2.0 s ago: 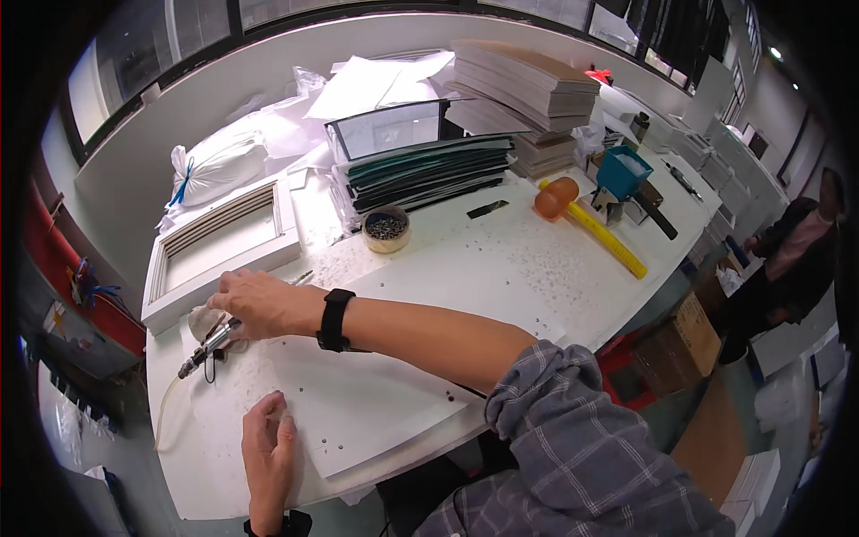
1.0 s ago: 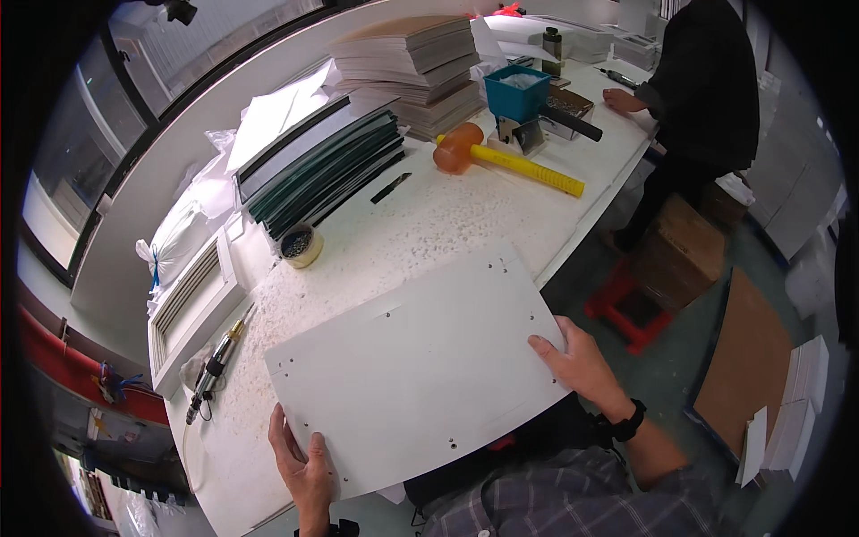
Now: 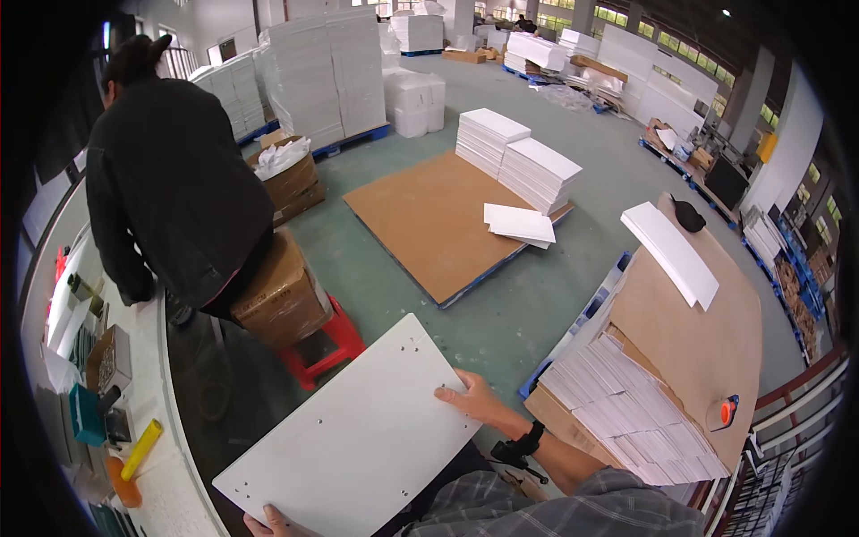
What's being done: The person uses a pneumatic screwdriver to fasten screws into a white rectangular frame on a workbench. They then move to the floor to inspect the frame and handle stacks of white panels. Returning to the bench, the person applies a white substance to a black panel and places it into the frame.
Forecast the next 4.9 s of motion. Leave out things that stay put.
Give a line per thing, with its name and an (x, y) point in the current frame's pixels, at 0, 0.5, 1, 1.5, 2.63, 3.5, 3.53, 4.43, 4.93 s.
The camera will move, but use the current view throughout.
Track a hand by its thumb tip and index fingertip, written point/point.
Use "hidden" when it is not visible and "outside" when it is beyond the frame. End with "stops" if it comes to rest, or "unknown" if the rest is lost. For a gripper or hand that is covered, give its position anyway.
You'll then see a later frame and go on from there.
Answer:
white framed mirror door: (356, 436) (426, 309) (500, 223) (551, 186) (598, 140) (586, 182) (586, 182) (556, 170) (551, 170)
left hand: (268, 507)/(264, 504) (330, 322)/(332, 327) (415, 197)/(412, 205) (489, 177)/(489, 188) (565, 119)/(567, 123) (518, 170)/(512, 184) (519, 169)/(512, 182) stops
right hand: (434, 391)/(434, 380) (506, 293)/(518, 304) (586, 229)/(588, 252) (608, 163)/(608, 177) (647, 152)/(644, 166) (630, 170)/(627, 182) (630, 171)/(628, 182) (598, 168)/(595, 178) (592, 166)/(589, 176)

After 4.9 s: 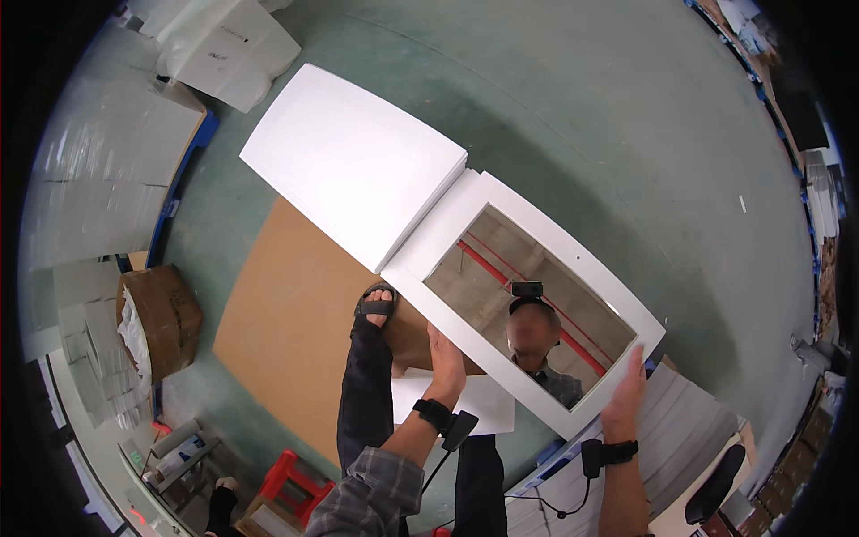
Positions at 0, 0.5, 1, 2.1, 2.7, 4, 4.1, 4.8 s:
white framed mirror door: (529, 306) (518, 298) (512, 293) (504, 288) stops
left hand: (442, 318)/(442, 310) (440, 319)/(447, 313) (441, 321)/(450, 315) (490, 356)/(490, 358) (500, 357)/(503, 347) (343, 278)/(365, 278) (334, 267)/(354, 271) (349, 252)/(375, 247)
right hand: (642, 346)/(626, 341) (632, 338)/(617, 332) (623, 335)/(609, 329) (622, 276)/(613, 282) (593, 276)/(588, 280) (492, 109)/(512, 137) (473, 95)/(495, 127) (431, 113)/(446, 142)

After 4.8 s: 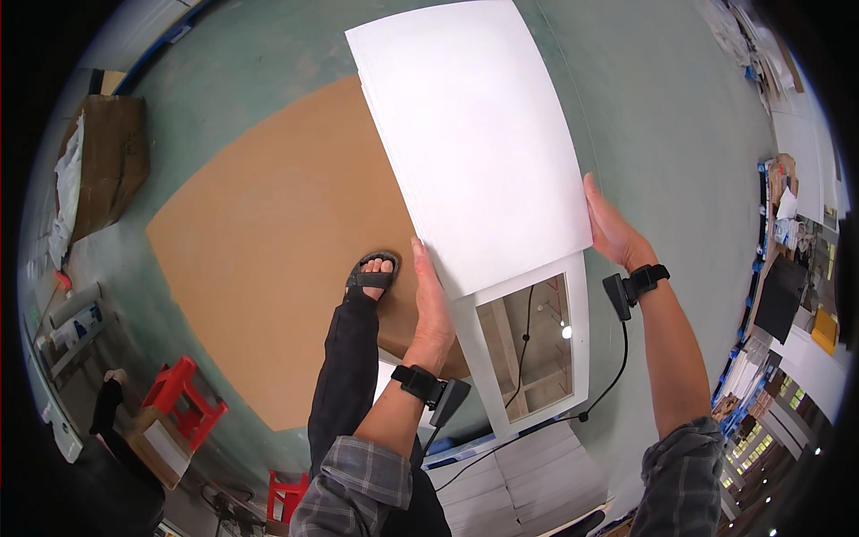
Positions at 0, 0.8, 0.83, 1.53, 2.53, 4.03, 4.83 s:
left hand: (414, 245)/(426, 238) (365, 83)/(360, 114) (367, 78)/(363, 110) (390, 202)/(423, 209) unknown
right hand: (589, 171)/(558, 184) (581, 38)/(569, 76) (574, 35)/(562, 73) (588, 108)/(564, 141) (626, 209)/(600, 224) (635, 339)/(619, 323) (509, 414)/(503, 394)

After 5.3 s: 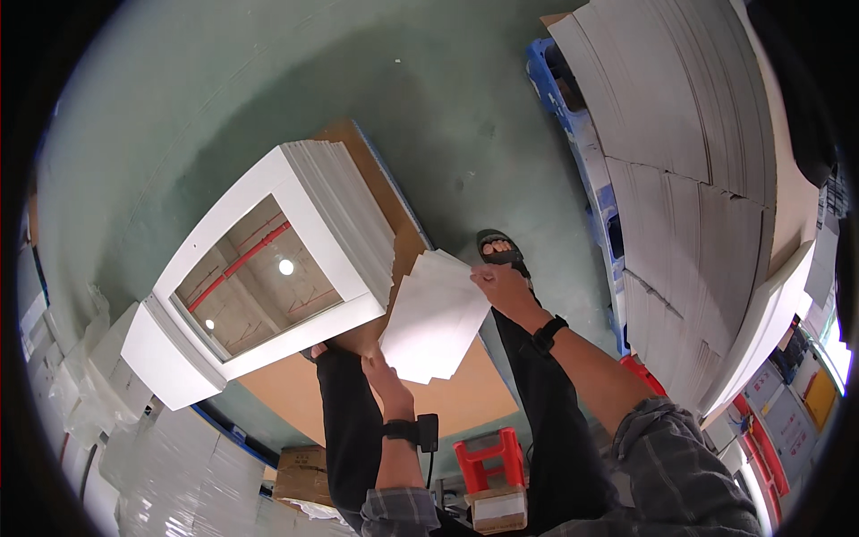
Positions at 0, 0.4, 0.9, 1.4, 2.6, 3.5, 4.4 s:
small white paper sheet: (435, 320) (438, 319) (449, 366) (300, 311) (241, 293) stops
large white paper sheet: (765, 326) (765, 326) (765, 326) (765, 326) (765, 326) (751, 288) (778, 361)
left hand: (371, 346)/(366, 343) (403, 335)/(386, 324) (413, 349)/(395, 339) (339, 359)/(266, 326) (269, 316)/(222, 302) (739, 368)/(730, 340) (758, 446)/(754, 428)
right hand: (470, 278)/(476, 269) (461, 305)/(468, 294) (492, 338)/(490, 326) (472, 272)/(463, 263) (390, 357)/(384, 325) (776, 292)/(778, 286) (815, 324)/(810, 301)

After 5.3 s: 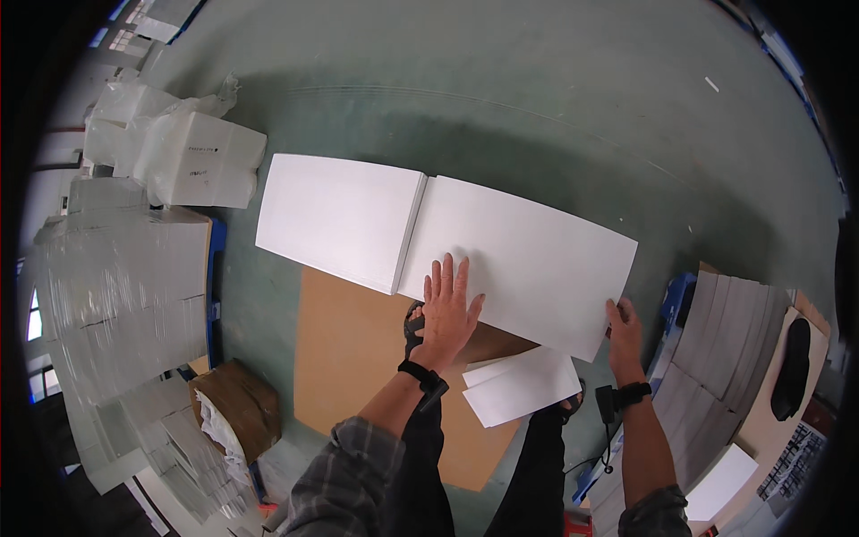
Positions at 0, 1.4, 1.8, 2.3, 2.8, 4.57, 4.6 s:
left hand: (480, 295)/(465, 260) (473, 293)/(462, 257) (476, 345)/(468, 310) (464, 530)/(446, 511) outside outside outside
right hand: (610, 302)/(608, 299) (587, 304)/(609, 289) (601, 364)/(611, 351) (589, 452)/(583, 448) (569, 488)/(568, 480) outside outside

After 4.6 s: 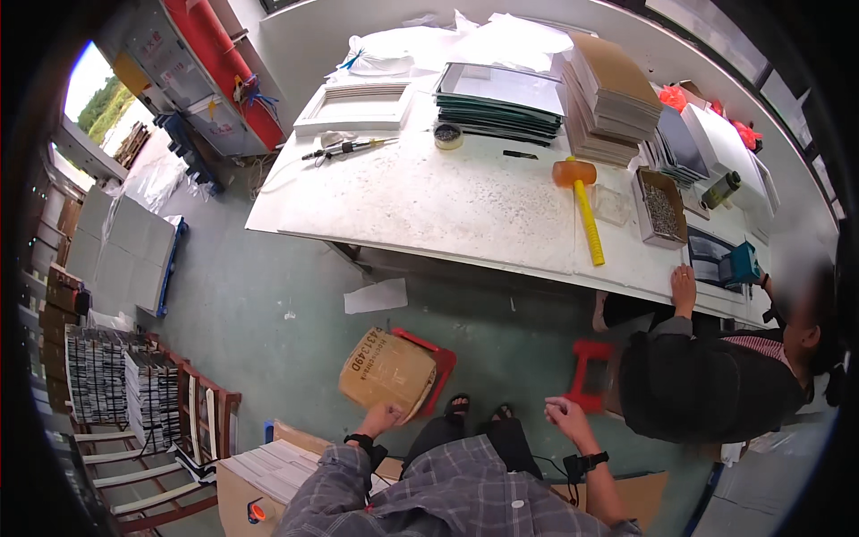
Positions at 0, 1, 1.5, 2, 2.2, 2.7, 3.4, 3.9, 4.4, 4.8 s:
empty white rectangular frame: (356, 105) (356, 105) (352, 82) (365, 103) (398, 136) (445, 75) stops
dark-backed mirror pane: (502, 86) (502, 86) (502, 86) (502, 86) (502, 86) (502, 86) (505, 90) (507, 98) (511, 89) (501, 53)
left hand: (404, 412)/(403, 413) (359, 140)/(358, 123) (352, 101)/(355, 94) (376, 193)/(392, 160) (421, 243)/(435, 214) (437, 185)/(442, 154) (495, 98)/(504, 88) (494, 111)/(506, 96) (497, 103)/(506, 88) (473, 38)/(480, 31)
right hand: (552, 409)/(550, 404) (493, 212)/(489, 215) (467, 188)/(466, 194) (463, 162)/(453, 183) (473, 194)/(473, 205) (536, 166)/(542, 172) (570, 120)/(570, 130) (565, 130)/(565, 141) (566, 111)/(567, 123) (568, 45)/(578, 52)

